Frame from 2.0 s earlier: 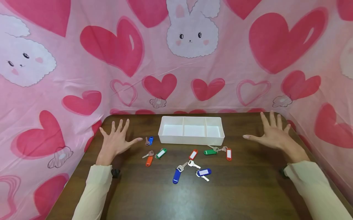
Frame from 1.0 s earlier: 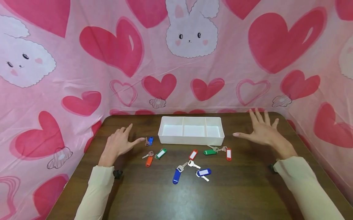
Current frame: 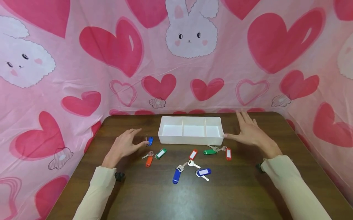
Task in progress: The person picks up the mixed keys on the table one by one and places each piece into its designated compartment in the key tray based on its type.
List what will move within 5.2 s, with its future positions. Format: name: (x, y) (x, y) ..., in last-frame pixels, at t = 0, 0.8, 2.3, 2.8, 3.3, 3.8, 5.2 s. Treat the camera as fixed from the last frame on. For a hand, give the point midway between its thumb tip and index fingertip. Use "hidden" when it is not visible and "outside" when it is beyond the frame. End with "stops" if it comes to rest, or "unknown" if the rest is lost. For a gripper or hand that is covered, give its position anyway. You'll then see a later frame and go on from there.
left hand: (143, 137) (146, 141) (151, 145) (152, 145) (151, 146) stops
right hand: (231, 123) (224, 125) (214, 127) (214, 127) unknown

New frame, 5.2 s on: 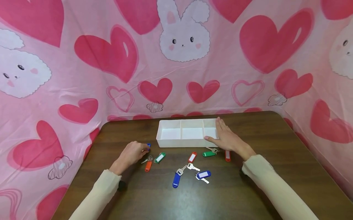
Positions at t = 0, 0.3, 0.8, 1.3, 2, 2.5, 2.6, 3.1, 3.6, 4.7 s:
key with blue tag: (148, 146) (148, 145) hidden hidden (149, 144) (147, 144) (147, 144) (148, 141) (147, 139) (152, 133)
left hand: (148, 152) (148, 152) (147, 149) (146, 147) (146, 144) (144, 142) (144, 142) (145, 140) (144, 137) (149, 131)

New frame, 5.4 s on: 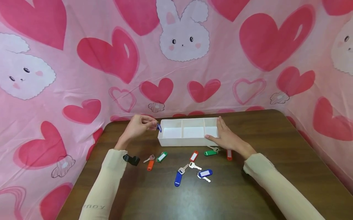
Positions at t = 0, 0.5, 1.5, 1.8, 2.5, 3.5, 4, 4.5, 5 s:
key with blue tag: (158, 127) (163, 123) (166, 121) (168, 120) (172, 119) (177, 119) (178, 120) (180, 120) (176, 135)
left hand: (156, 124) (159, 120) (165, 117) (166, 116) (170, 114) (173, 115) stops

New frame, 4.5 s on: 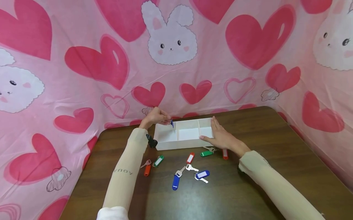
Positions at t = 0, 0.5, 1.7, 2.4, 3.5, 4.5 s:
key with blue tag: (172, 123) (168, 138) stops
left hand: (170, 119) (169, 119) (166, 126) (161, 135) (154, 149) (150, 161)

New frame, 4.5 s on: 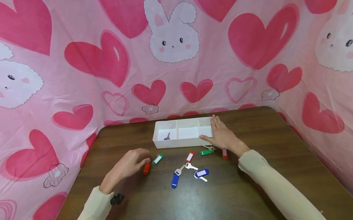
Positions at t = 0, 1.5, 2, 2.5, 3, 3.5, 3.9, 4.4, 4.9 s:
key with orange tag: (147, 166) (148, 167) (147, 167) (148, 166) (150, 166) (150, 166) (152, 165) (153, 162) (155, 158)
left hand: (149, 160) (147, 166) (147, 166) (147, 167) (147, 167) (148, 165) (149, 163) (151, 160) (151, 157)

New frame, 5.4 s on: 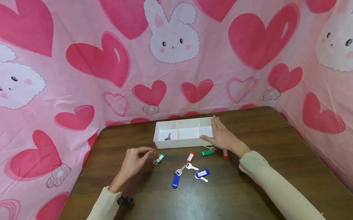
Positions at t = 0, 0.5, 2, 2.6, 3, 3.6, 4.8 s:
key with orange tag: (156, 155) (158, 150) (167, 136) (169, 131) (170, 129) (172, 124) (180, 119)
left hand: (152, 153) (155, 149) (164, 135) (166, 130) (167, 127) (169, 122) (178, 116)

